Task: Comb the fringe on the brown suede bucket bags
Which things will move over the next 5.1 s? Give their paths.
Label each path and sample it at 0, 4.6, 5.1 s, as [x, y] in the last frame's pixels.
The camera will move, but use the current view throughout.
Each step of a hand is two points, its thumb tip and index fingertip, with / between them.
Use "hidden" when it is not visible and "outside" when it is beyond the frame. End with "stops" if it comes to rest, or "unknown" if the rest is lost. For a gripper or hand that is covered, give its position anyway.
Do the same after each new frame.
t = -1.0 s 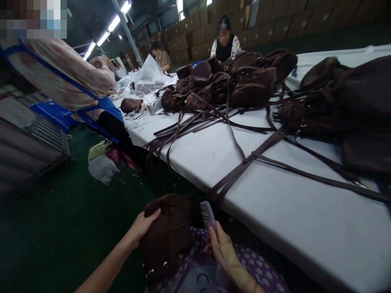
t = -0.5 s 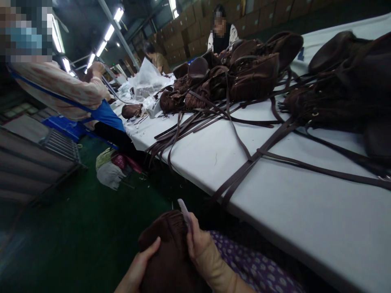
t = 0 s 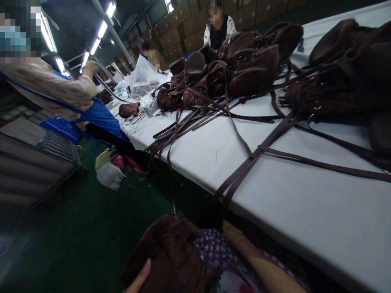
brown suede fringed bucket bag: [165, 257] [153, 244] [146, 245]
left hand: [152, 251]/[155, 253] [132, 224]/[134, 228] [125, 226]/[124, 230]

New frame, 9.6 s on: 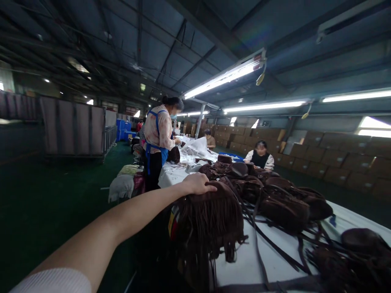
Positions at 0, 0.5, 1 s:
light purple plastic comb: [191, 253] [209, 219] [252, 253]
left hand: [217, 187]/[206, 189] [234, 202]/[221, 199] [215, 194]/[210, 201]

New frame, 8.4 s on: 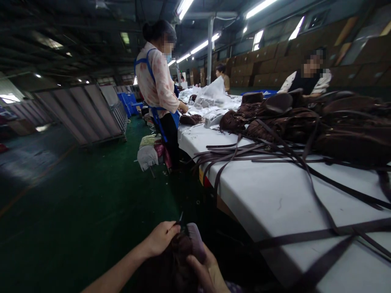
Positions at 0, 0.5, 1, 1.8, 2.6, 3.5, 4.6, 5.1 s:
brown suede fringed bucket bag: [173, 265] [179, 262] [175, 268] [190, 266] [197, 287] [191, 291] [182, 272] [176, 281]
light purple plastic comb: [195, 241] [190, 224] [192, 227] [195, 233] [201, 247] [199, 239] [231, 241] [220, 265]
left hand: [181, 224]/[179, 236] [196, 225]/[190, 234] [184, 234]/[187, 224] [192, 244]/[192, 251] [187, 267]/[180, 263] [179, 260]/[173, 254] [169, 225]/[169, 222] [160, 234]/[166, 237]
right hand: [193, 253]/[190, 237] [199, 241]/[193, 225] unknown

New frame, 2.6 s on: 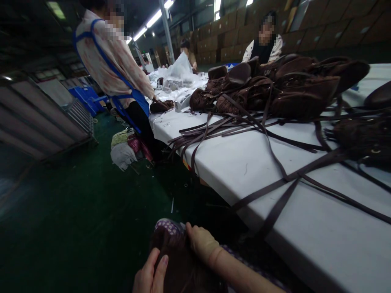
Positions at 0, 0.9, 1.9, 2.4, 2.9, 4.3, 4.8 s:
brown suede fringed bucket bag: [178, 265] [175, 269] [162, 258] [160, 266] [165, 283] [168, 260] [164, 262]
light purple plastic comb: [184, 227] [179, 221] [204, 215] [203, 235] [191, 232] [194, 236] [218, 227]
left hand: [166, 252]/[162, 249] [159, 248]/[156, 243] [142, 221]/[146, 216] [135, 232]/[147, 231] [165, 254]/[169, 235] [198, 237]/[196, 239] [188, 254]/[179, 234]
right hand: [191, 240]/[184, 232] [189, 235]/[186, 230] [211, 224]/[203, 221] [206, 255]/[202, 244] [194, 245]/[189, 241] [212, 250]/[199, 233] [229, 241]/[222, 236]

